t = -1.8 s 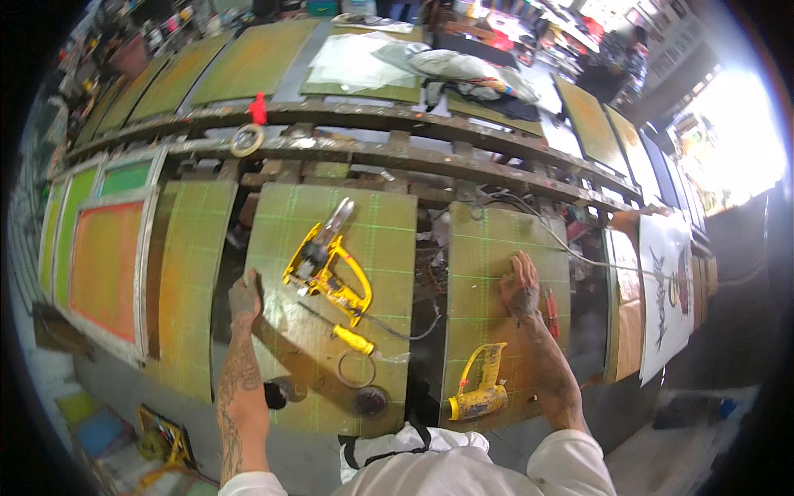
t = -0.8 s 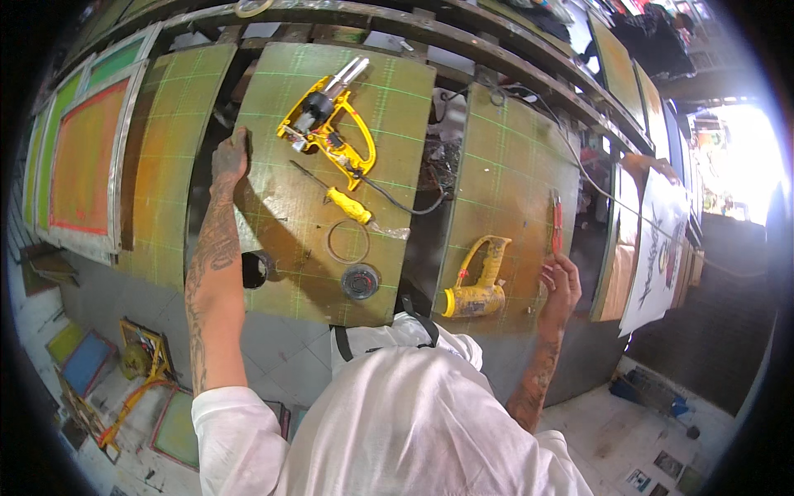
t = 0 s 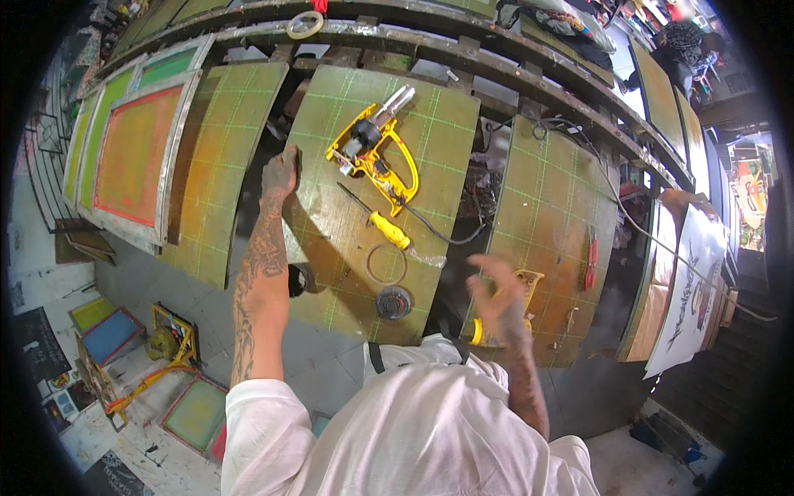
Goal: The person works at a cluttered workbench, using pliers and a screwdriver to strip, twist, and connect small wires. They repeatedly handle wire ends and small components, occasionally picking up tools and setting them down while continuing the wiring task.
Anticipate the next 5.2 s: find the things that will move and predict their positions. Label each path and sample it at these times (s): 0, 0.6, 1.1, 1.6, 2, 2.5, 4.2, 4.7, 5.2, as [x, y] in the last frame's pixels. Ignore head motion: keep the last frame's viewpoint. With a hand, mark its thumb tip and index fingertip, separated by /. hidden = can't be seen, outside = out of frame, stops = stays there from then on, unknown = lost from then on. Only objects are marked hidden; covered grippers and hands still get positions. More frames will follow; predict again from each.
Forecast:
yellow-handled screwdriver: [383, 226] [383, 226] [382, 222] [440, 208] [431, 203] [455, 234] hidden hidden [561, 248]
left hand: [294, 151]/[282, 154] [287, 155]/[282, 155] [298, 148]/[286, 153] [311, 165]/[299, 147] [367, 210]/[366, 205] [354, 213]/[352, 207] [287, 171]/[281, 180] [284, 171]/[276, 182] [249, 178]/[259, 173]
right hand: [474, 282]/[476, 261] [439, 378]/[422, 367] [390, 246]/[399, 226] [450, 219]/[461, 216] [437, 213]/[456, 220] [456, 245]/[464, 241] unknown

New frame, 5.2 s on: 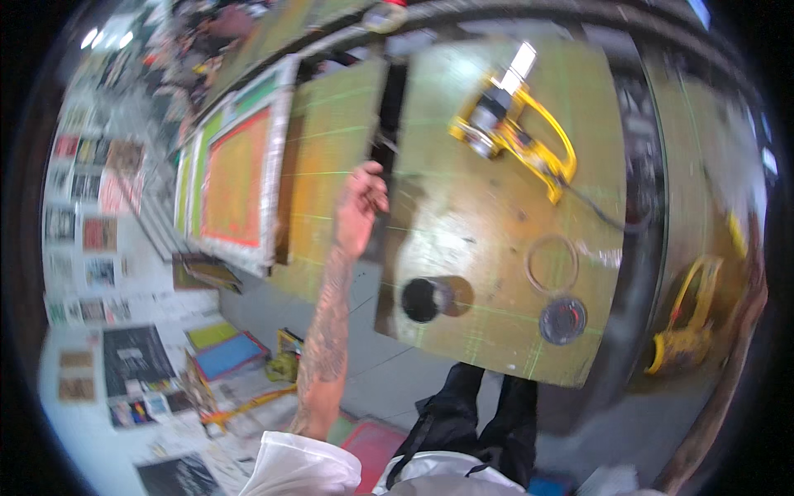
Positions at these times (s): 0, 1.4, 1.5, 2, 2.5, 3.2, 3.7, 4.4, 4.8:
left hand: [362, 176]/[376, 172] [372, 477]/[400, 478] [374, 480]/[401, 480] outside outside/[580, 495] [721, 413]/[710, 415] [732, 398]/[724, 403] [712, 360]/[704, 358] [750, 129]/[739, 113]
right hand: [754, 271]/[763, 245] [236, 476]/[223, 461] [238, 474]/[228, 461] [242, 474]/[243, 462] outside outside outside [688, 389]/[692, 358] [743, 143]/[746, 135]

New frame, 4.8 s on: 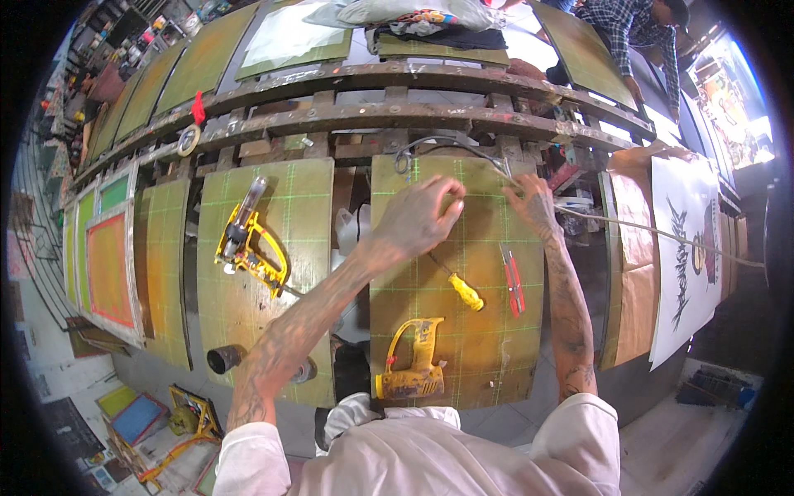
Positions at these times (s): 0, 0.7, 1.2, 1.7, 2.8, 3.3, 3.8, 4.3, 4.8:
red utility knife: [511, 280] [511, 280] [511, 280] [511, 280] [511, 280] [511, 280] [511, 280] [519, 277] [527, 273]
length of dark power cable: [403, 160] [388, 210] [339, 180] [463, 130] [315, 248] [281, 216] [300, 188] [374, 213] [374, 213]
off-white power cable: [571, 212] [601, 321] [584, 345] [528, 249] [590, 279] stops
left hand: [461, 209]/[455, 192] [459, 347]/[421, 319] [349, 254]/[336, 257] [454, 148]/[451, 134] [299, 307]/[305, 320] [286, 328]/[282, 342] [301, 330]/[279, 341] [356, 296]/[357, 308] [375, 310]/[370, 311]
right hand: [510, 190]/[519, 180] [512, 372]/[531, 359] [581, 332]/[591, 334] [454, 230]/[451, 204] [311, 310]/[319, 308] [270, 346]/[283, 315] [325, 326]/[321, 315] [422, 253]/[419, 229] [522, 287]/[533, 282]

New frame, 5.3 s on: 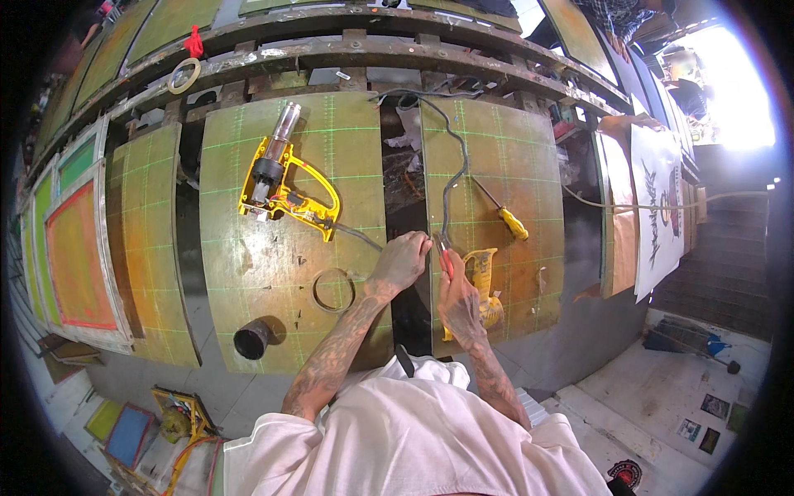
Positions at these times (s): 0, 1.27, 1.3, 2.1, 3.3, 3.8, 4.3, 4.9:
red utility knife: [445, 259] [438, 280] [439, 285] [475, 242] stops
opened yellow heat gun with cord: [284, 181] [284, 181] [284, 181] [284, 181] [339, 217] [331, 214] stops
length of dark power cable: [462, 155] [462, 155] [462, 155] [438, 129] [459, 101] [499, 56] [433, 76] [433, 76]
left hand: [429, 242]/[423, 243] [426, 222]/[421, 227] [423, 217]/[419, 222] [430, 231]/[422, 233] [459, 257]/[441, 265] [447, 279]/[433, 281] [422, 252]/[442, 260] [402, 241]/[421, 220]
right hand: [446, 274]/[453, 251] [432, 294]/[441, 274] [432, 300]/[440, 281] [428, 225]/[422, 217] [530, 78]/[518, 99] outside/[615, 10] [507, 87]/[508, 73] [417, 257]/[420, 252]

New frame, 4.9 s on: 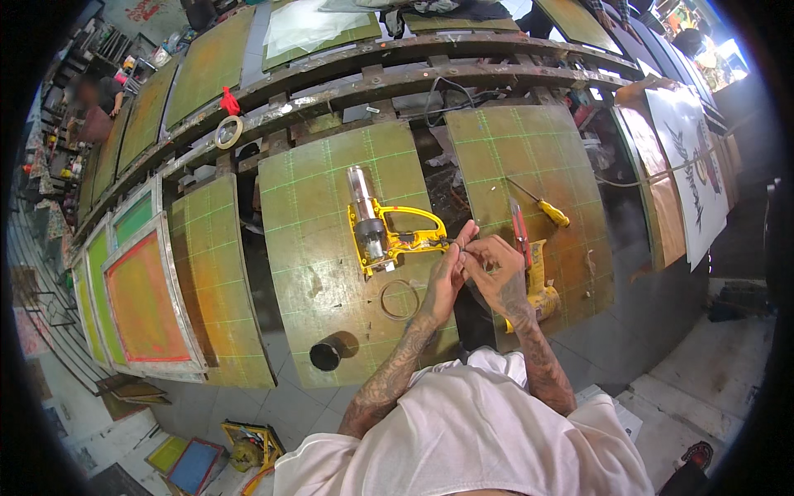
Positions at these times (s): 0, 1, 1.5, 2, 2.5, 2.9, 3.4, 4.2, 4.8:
left hand: [453, 244]/[468, 225] [458, 286]/[452, 298] [460, 287]/[455, 298] [468, 278]/[465, 291] [466, 277]/[464, 291] [470, 279]/[474, 285] [468, 275]/[472, 272] [455, 287]/[460, 283] [443, 288]/[450, 293]
right hand: [469, 256]/[471, 251] [461, 283]/[462, 282] [464, 282]/[464, 281] [472, 272]/[473, 275] [469, 270]/[467, 267] [476, 277]/[473, 276] [476, 275]/[475, 274] [467, 286]/[463, 281] [454, 299]/[455, 293]

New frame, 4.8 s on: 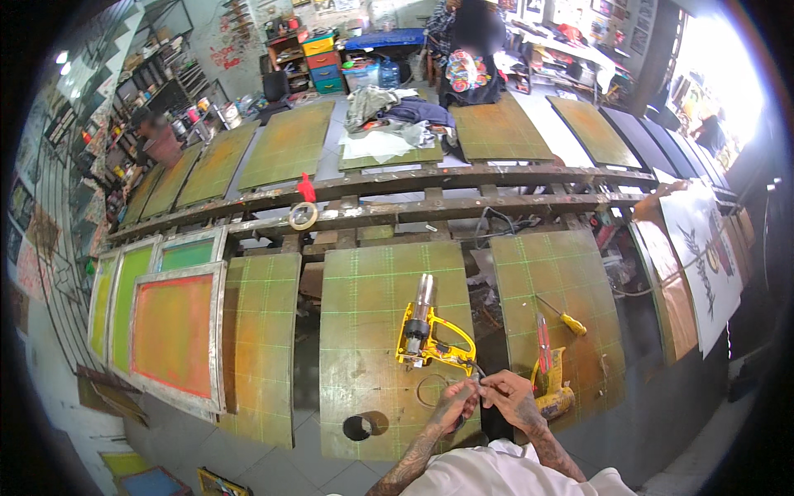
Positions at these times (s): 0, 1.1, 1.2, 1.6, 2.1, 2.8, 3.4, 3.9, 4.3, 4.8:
left hand: [472, 384]/[477, 389] [489, 381]/[482, 400] [493, 383]/[484, 401] [489, 394]/[475, 405] [478, 399]/[473, 409] [478, 386]/[475, 401] [477, 380]/[470, 396] [485, 375]/[481, 394] [495, 383]/[494, 386] [500, 384]/[500, 390]
right hand: [483, 391]/[483, 387] [499, 386]/[502, 384] [496, 389]/[499, 388] [498, 396]/[494, 397] [485, 411]/[486, 403] [481, 414]/[486, 408] [484, 415]/[490, 417] [495, 413]/[501, 418] [505, 407]/[507, 410] [512, 385]/[512, 382]

